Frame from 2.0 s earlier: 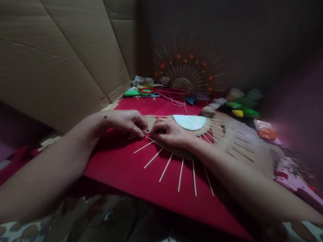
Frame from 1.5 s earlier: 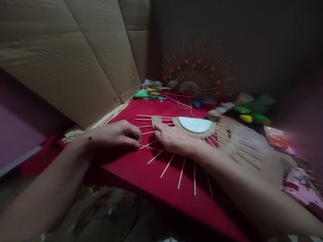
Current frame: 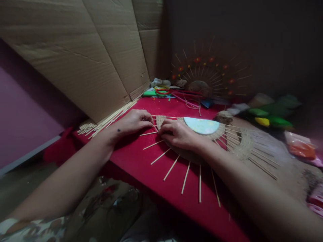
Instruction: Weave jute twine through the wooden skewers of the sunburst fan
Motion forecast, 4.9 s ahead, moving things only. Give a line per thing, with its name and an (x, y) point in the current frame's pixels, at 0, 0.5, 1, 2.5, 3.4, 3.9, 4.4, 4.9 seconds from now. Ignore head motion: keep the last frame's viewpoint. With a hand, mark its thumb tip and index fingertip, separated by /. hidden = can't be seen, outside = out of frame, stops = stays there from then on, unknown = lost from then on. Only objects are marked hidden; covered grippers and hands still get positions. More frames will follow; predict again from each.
left hand: (154, 124)/(152, 126) (150, 125)/(152, 127) (146, 130)/(147, 131) (145, 124)/(146, 127) (154, 123)/(152, 125) (156, 122)/(155, 121) (152, 115)/(152, 118) (153, 118)/(155, 120)
right hand: (163, 136)/(159, 138) (158, 133)/(154, 131) (154, 131)/(154, 135) (154, 132)/(154, 134) (159, 128)/(156, 126) (160, 129)/(156, 131) (160, 129)/(155, 131) (160, 128)/(155, 127)

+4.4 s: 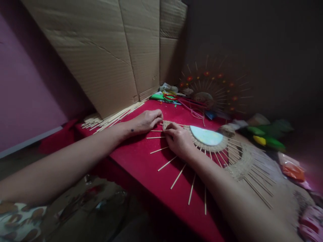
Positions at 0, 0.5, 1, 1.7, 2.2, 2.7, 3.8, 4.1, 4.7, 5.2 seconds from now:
ball of jute twine: (227, 131) (227, 131) (227, 131) (227, 129) (233, 114) (232, 130) (243, 133) (246, 140) (257, 120) (234, 116)
left hand: (161, 119)/(160, 122) (161, 122)/(161, 124) (164, 125)/(161, 127) (164, 123)/(159, 125) (164, 119)/(160, 122) (221, 137)/(217, 133) (190, 98)/(186, 100) (175, 89)/(175, 91) (150, 77)/(149, 77) (200, 119)/(198, 120)
right hand: (167, 134)/(161, 135) (167, 133)/(161, 131) (168, 131)/(165, 125) (222, 125)/(220, 121) (242, 117)/(232, 109) (240, 130)/(228, 124) (258, 130)/(243, 129) (263, 125)/(248, 129) (273, 113)/(264, 118) (201, 122)/(200, 108)

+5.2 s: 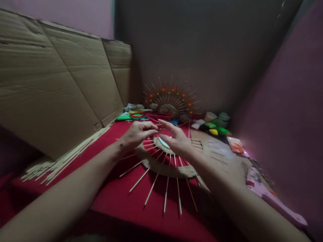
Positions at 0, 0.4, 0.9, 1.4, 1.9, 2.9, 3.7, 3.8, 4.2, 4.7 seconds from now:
left hand: (159, 132)/(159, 133) (165, 138)/(165, 139) (170, 143)/(169, 145) (167, 145)/(165, 146) (170, 143)/(168, 142) (167, 147)/(168, 148) (166, 139)/(165, 141) (168, 145)/(168, 142) (170, 145)/(168, 146) (157, 136)/(157, 137)
right hand: (160, 135)/(158, 123) (165, 138)/(167, 142) (171, 144)/(175, 149) (169, 146)/(174, 152) (171, 143)/(172, 147) (172, 147)/(171, 152) (173, 143)/(172, 147) (172, 143)/(171, 147) (170, 144)/(170, 150) (167, 149)/(171, 155)

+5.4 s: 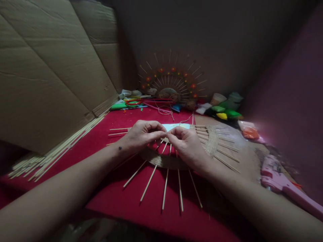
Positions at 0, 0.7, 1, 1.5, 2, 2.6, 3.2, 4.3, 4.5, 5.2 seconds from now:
left hand: (167, 135)/(166, 136) (165, 135)/(164, 136) (165, 134)/(164, 134) (153, 122)/(154, 123) (155, 128)/(155, 132) (165, 135)/(166, 136) (162, 136)/(163, 137) (163, 136)/(165, 138) (163, 135)/(165, 138) (156, 129)/(157, 132)

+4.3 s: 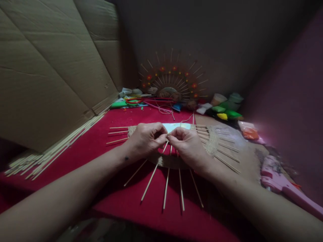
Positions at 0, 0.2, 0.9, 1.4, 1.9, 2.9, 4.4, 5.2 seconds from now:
left hand: (165, 135)/(166, 137) (164, 135)/(167, 137) (157, 128)/(158, 131) (159, 128)/(164, 127) (163, 129)/(167, 132) (164, 132)/(164, 138) (165, 139)/(164, 141) (150, 124)/(149, 128)

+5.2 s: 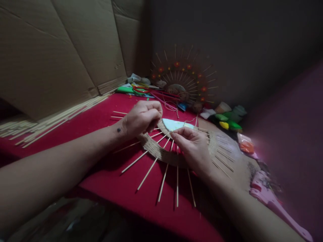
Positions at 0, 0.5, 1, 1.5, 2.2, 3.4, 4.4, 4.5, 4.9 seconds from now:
sunburst fan of skewers and woven jute: (172, 145) (172, 145) (172, 145) (172, 145) (176, 146) (172, 143) (182, 127) (180, 127) (165, 145)
right hand: (172, 134)/(172, 138) (172, 136)/(170, 141) (170, 139)/(163, 138) (176, 132)/(172, 134) (162, 86)/(164, 91) (202, 167)/(188, 156) (217, 112)/(213, 110) (212, 111)/(208, 110) (195, 130)/(193, 131)

